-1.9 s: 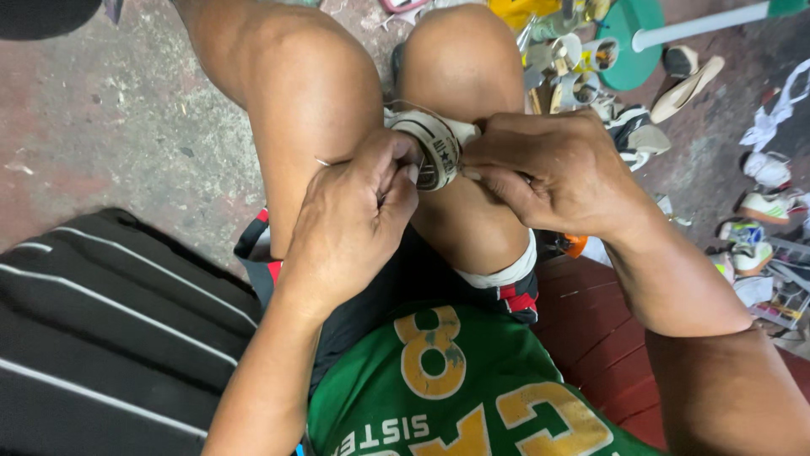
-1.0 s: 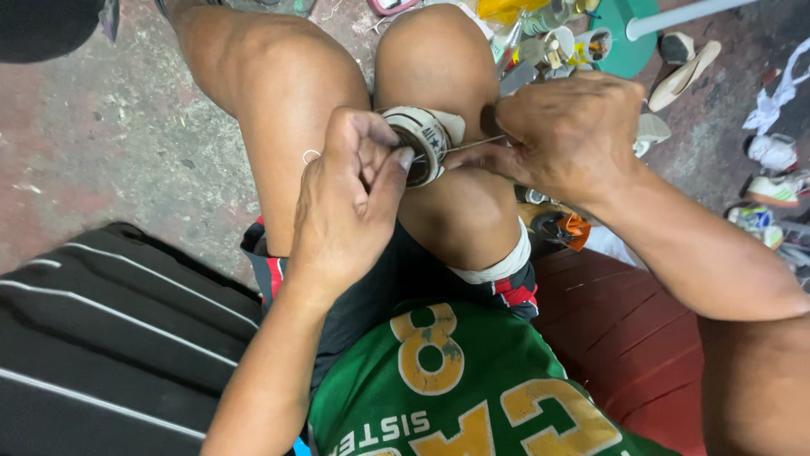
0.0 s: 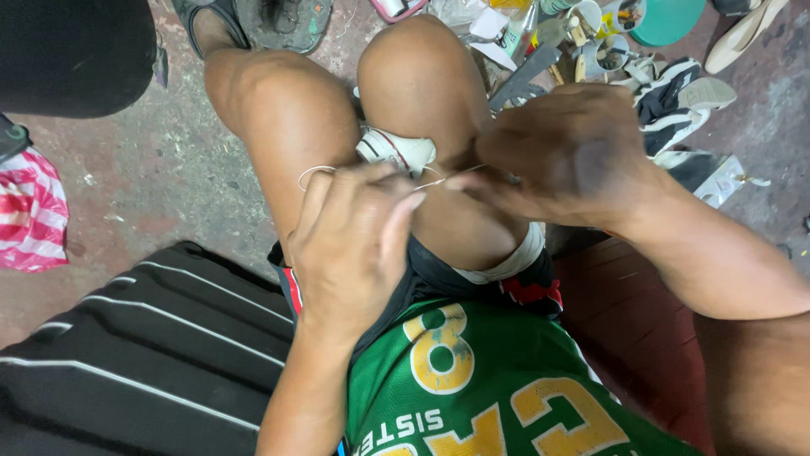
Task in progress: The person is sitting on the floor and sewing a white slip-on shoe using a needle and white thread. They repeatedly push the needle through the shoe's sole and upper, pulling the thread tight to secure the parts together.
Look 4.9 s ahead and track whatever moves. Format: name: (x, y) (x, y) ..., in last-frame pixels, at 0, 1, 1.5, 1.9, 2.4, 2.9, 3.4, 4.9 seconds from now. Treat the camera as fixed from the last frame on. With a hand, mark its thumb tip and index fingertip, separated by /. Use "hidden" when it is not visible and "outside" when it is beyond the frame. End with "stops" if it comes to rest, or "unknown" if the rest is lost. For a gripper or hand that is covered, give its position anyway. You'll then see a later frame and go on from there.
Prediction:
white canvas sneaker: (397, 149) (392, 174) (387, 179) (385, 172) (399, 175) (402, 167) (387, 167) (386, 169)
wooden-handled sewing awl: (478, 168) (437, 144) (439, 174) (440, 199) (468, 204) hidden hidden (426, 185)
white thread: (428, 184) (354, 220) (350, 215) (351, 199) (399, 221) (418, 221) (413, 202) (306, 206)
left hand: (416, 197)/(400, 185) (326, 242)/(326, 219) (318, 231)/(319, 212) (314, 219)/(319, 195) (424, 235)/(379, 147) (434, 236)/(337, 121) (372, 219)/(346, 148) (219, 205)/(195, 233)
right hand: (456, 199)/(484, 168) (428, 156)/(415, 148) (431, 173)/(428, 167) (431, 217)/(428, 207) (433, 244)/(435, 221) (613, 41)/(605, 40) (452, 201)/(423, 163) (388, 197)/(399, 160)

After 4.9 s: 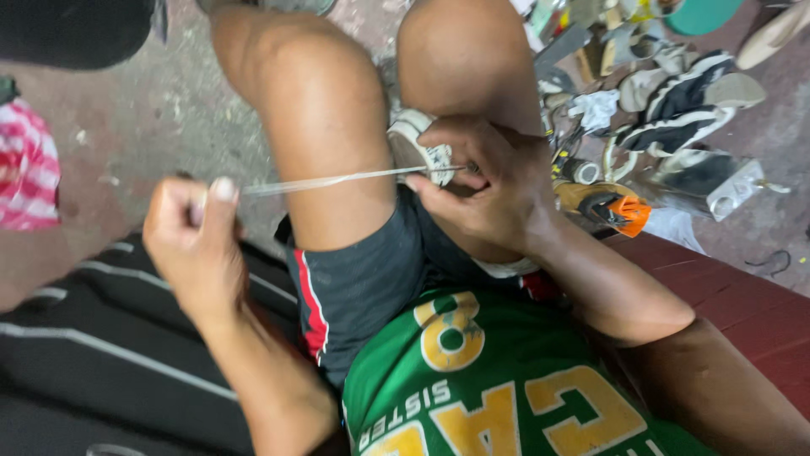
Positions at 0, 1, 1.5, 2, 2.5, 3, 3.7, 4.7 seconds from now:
white canvas sneaker: (418, 147) (423, 167) (427, 186) (439, 176) (430, 175) (422, 138) (441, 166) (452, 201)
wooden-handled sewing awl: (456, 167) (376, 118) (400, 173) (444, 122) hidden hidden (414, 174) (441, 174)
white thread: (323, 181) (298, 175) (312, 187) (318, 180) (328, 178) (331, 183) (361, 178) (360, 177)
left hand: (231, 174)/(205, 203) (400, 195)/(378, 202) (434, 224)/(389, 232) (416, 217)/(390, 229) (429, 229)/(395, 228) (443, 230)/(433, 232) (443, 243)/(452, 235) (445, 231)/(442, 234)
right hand: (412, 177)/(430, 139) (412, 117)/(388, 110) (420, 156)/(418, 140) (478, 140)/(434, 126) (460, 229)/(412, 139) (485, 203)/(454, 164) (471, 155)/(422, 157) (436, 213)/(438, 198)

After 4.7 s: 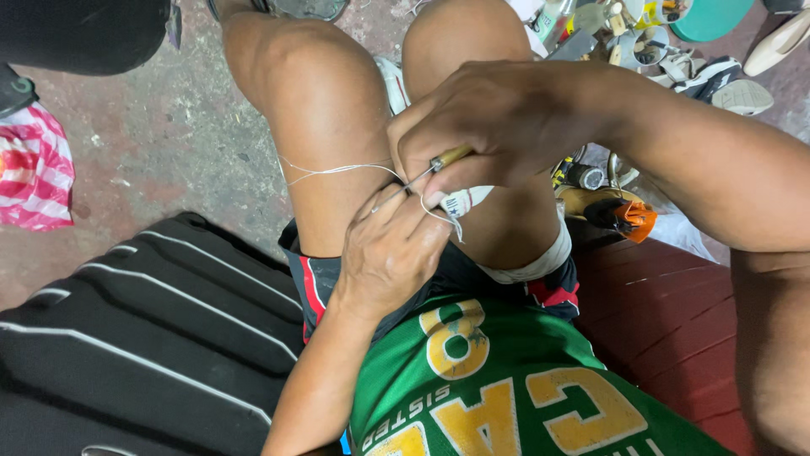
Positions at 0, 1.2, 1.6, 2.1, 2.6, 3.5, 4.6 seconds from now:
white canvas sneaker: (449, 190) (429, 145) (429, 133) (430, 139) (430, 147) (440, 132) (452, 134)
wooden-handled sewing awl: (438, 163) (523, 185) (528, 179) (535, 171) (543, 162) (544, 152) hidden
white thread: (361, 168) (421, 202) (423, 192) (405, 193) (413, 207) (429, 177) (443, 185)
left hand: (444, 223)/(440, 225) (437, 208)/(405, 191) (445, 204)/(393, 185) (443, 202)/(370, 190) (389, 218)/(378, 224) (460, 188)/(386, 178) (465, 200)/(426, 176)
right hand: (434, 201)/(436, 188) (471, 202)/(494, 151) (474, 198)/(460, 165) (488, 185)/(486, 143) (494, 180)/(506, 172) (533, 158)/(537, 184) (517, 202)/(499, 185)

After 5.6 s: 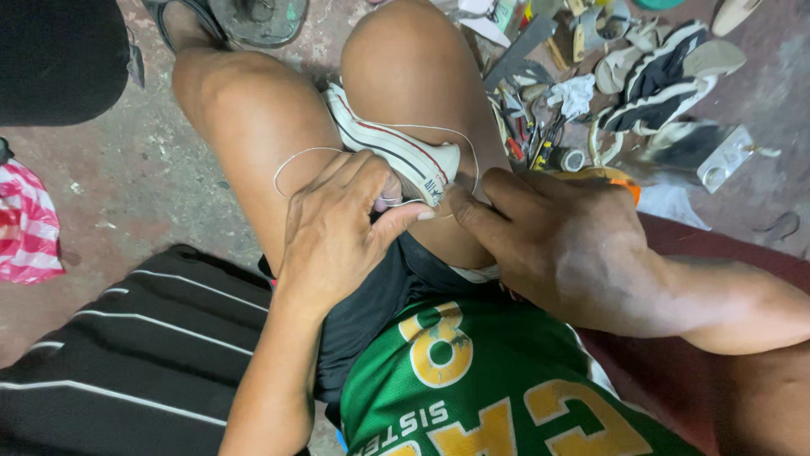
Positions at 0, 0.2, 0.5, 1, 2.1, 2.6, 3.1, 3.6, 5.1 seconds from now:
white canvas sneaker: (399, 152) (388, 151) (352, 163) (357, 156) (395, 148) (392, 146) (385, 165) (399, 143) (393, 145)
wooden-handled sewing awl: hidden hidden (513, 158) (501, 156) (485, 151) (471, 149) (485, 147) (464, 154) hidden
white thread: (408, 204) (395, 197) (279, 177) (395, 196) (411, 184) (397, 177) (329, 174) (423, 179) (416, 186)
left hand: (430, 212)/(384, 192) (420, 208)/(377, 195) (419, 209)/(381, 187) (421, 207)/(372, 187) (423, 193)/(378, 184) (420, 189)/(378, 179) (195, 173)/(184, 189) (410, 179)/(393, 165) (404, 189)/(393, 185)
right hand: (506, 252)/(455, 192) (489, 209)/(448, 184) (480, 169)/(464, 164) (472, 166)/(463, 163) (453, 167)/(450, 163) (443, 164)/(460, 156) (473, 145)/(485, 148) (471, 160)/(468, 160) (463, 170)/(453, 161)

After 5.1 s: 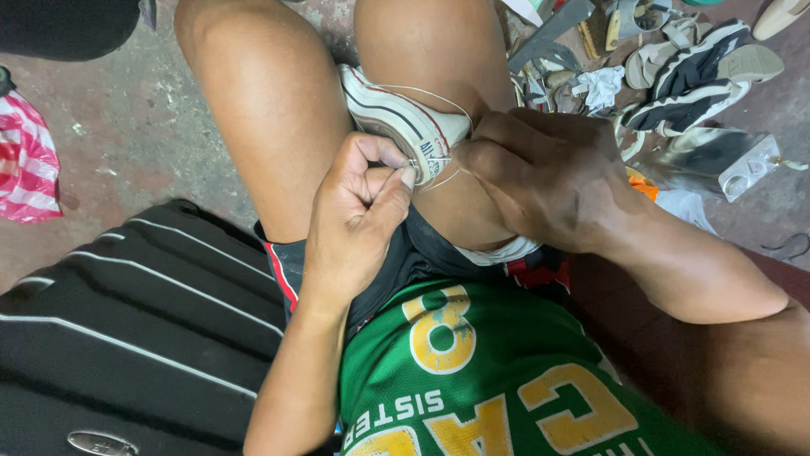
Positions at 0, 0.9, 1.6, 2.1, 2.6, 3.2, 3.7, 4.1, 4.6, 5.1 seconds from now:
white canvas sneaker: (405, 129) (416, 136) (431, 139) (418, 139) (418, 139) (418, 139) (418, 139) (416, 141) (425, 155) (430, 158)
wooden-handled sewing awl: hidden hidden hidden hidden hidden (519, 173) (521, 165) (522, 157) (523, 148) hidden
white thread: (424, 175) (434, 176) (467, 166) (460, 179) (447, 189) (350, 179) (465, 98) (494, 197) (461, 193) (448, 213)
left hand: (412, 176)/(400, 171) (420, 177)/(400, 171) (458, 186)/(430, 124) (437, 226)/(408, 161) (420, 184)/(412, 179) (306, 176)/(301, 137) (336, 191)/(339, 151) (448, 222)/(428, 125) (465, 219)/(397, 88) (466, 219)/(378, 69)
right hand: (474, 162)/(466, 151) (463, 179)/(517, 157) (509, 159)/(565, 151) (490, 168)/(554, 156) (462, 247)/(482, 197) (469, 163)/(474, 138) (547, 96)/(546, 110) (603, 183)/(603, 155) (483, 133)/(488, 125) (568, 150)/(543, 110)

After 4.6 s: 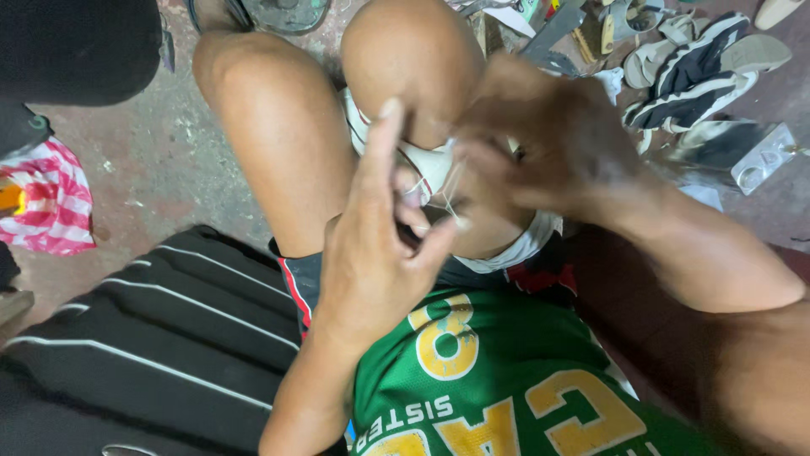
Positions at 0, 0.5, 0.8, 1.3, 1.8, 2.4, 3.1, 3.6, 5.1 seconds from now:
white canvas sneaker: (405, 162) (410, 165) (405, 159) (382, 155) (402, 145) (386, 142) (401, 150) (393, 160) (387, 153)
wooden-handled sewing awl: (509, 149) hidden hidden hidden hidden hidden (425, 182) (406, 192) (509, 160)
white thread: (449, 196) (435, 216) (425, 224) (455, 161) (474, 155) (383, 180) (313, 195) (382, 196) (435, 185)
left hand: (456, 221)/(377, 102) (455, 221)/(358, 86) (433, 225)/(375, 124) (373, 189)/(365, 155) (398, 172)/(385, 160) (334, 194)/(339, 190) (232, 182)/(206, 230) (389, 199)/(370, 181) (390, 197)/(364, 178)
right hand: (469, 138)/(473, 129) (557, 149)/(530, 112) (456, 215)/(430, 172) (428, 197)/(415, 135) (439, 193)/(423, 133) (404, 187)/(392, 140) (401, 193)/(390, 146) (401, 221)/(384, 134) (477, 184)/(494, 183)

